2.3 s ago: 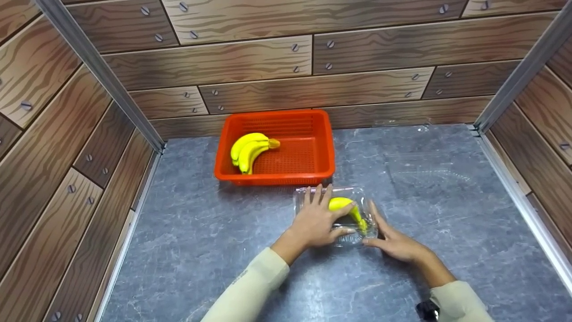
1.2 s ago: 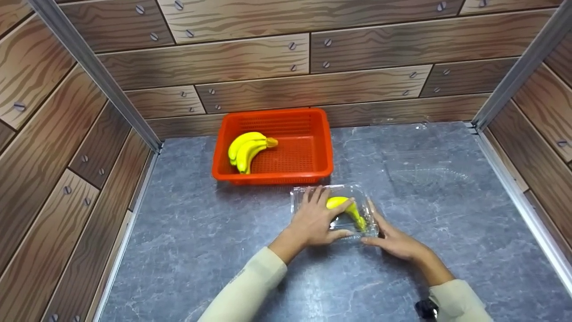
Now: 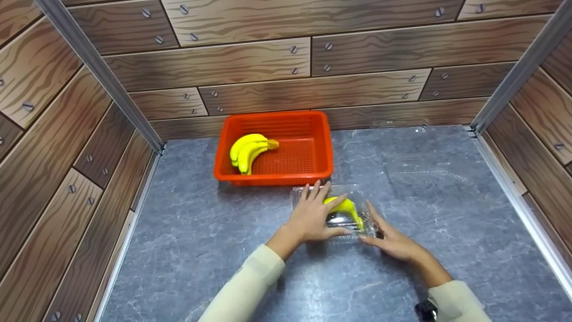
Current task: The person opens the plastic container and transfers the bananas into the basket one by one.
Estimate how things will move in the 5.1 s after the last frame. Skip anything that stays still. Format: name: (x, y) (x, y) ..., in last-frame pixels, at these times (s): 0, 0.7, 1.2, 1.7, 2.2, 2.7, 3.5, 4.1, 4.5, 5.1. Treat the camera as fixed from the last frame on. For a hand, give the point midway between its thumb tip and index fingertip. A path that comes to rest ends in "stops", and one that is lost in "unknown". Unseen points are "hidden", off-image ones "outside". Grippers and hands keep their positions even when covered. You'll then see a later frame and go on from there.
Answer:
left hand: (356, 216) (338, 218) (337, 215) (339, 213) (339, 210) (337, 202) (332, 185) (316, 166) (315, 174) (348, 214)

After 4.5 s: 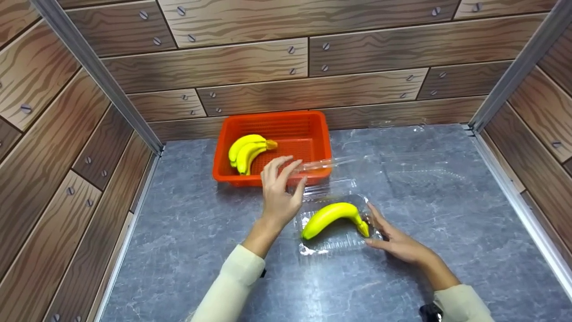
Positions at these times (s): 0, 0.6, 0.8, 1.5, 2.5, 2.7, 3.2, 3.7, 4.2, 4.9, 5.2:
single yellow banana: (336, 211) (338, 210) (339, 211) (340, 209) (340, 209) (340, 206) (335, 199) (322, 181) (293, 139) (279, 121) (287, 131)
left hand: (313, 174) (347, 214) (346, 215) (340, 216) (342, 215) (343, 212) (336, 207) (320, 191) (289, 154) (283, 138) (288, 144)

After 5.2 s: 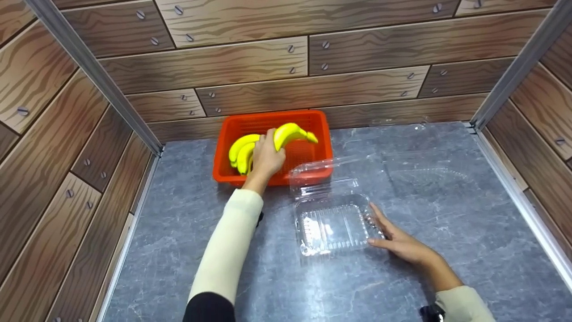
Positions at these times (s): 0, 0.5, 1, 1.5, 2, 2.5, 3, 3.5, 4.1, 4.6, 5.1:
clear plastic clamshell container: (338, 216) (338, 215) (337, 215) (338, 215) (337, 215) (336, 215) (337, 217) (358, 215) (372, 209) (376, 201) (376, 192)
single yellow banana: (288, 131) (287, 145) (286, 149) stops
clear plastic clamshell container: (421, 165) (421, 165) (421, 165) (421, 165) (421, 165) (421, 165) (421, 165) (421, 165) (433, 161) (442, 160) (443, 159)
left hand: (288, 143) (288, 155) (287, 157) (292, 152) (284, 177) (305, 206) (308, 206) (329, 204) (343, 197) (348, 189) (348, 181)

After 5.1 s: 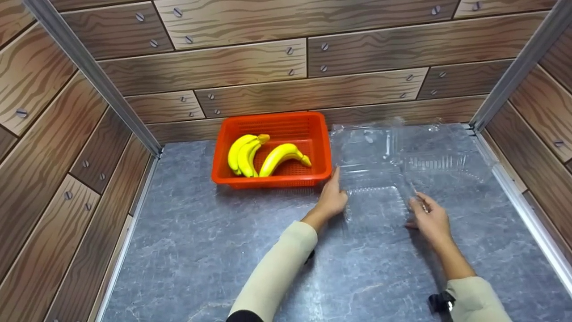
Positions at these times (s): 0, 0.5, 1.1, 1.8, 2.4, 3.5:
clear plastic clamshell container: (374, 194) (372, 189) (367, 182) (366, 174) stops
right hand: (418, 198) (418, 195) (414, 188) (408, 180) stops

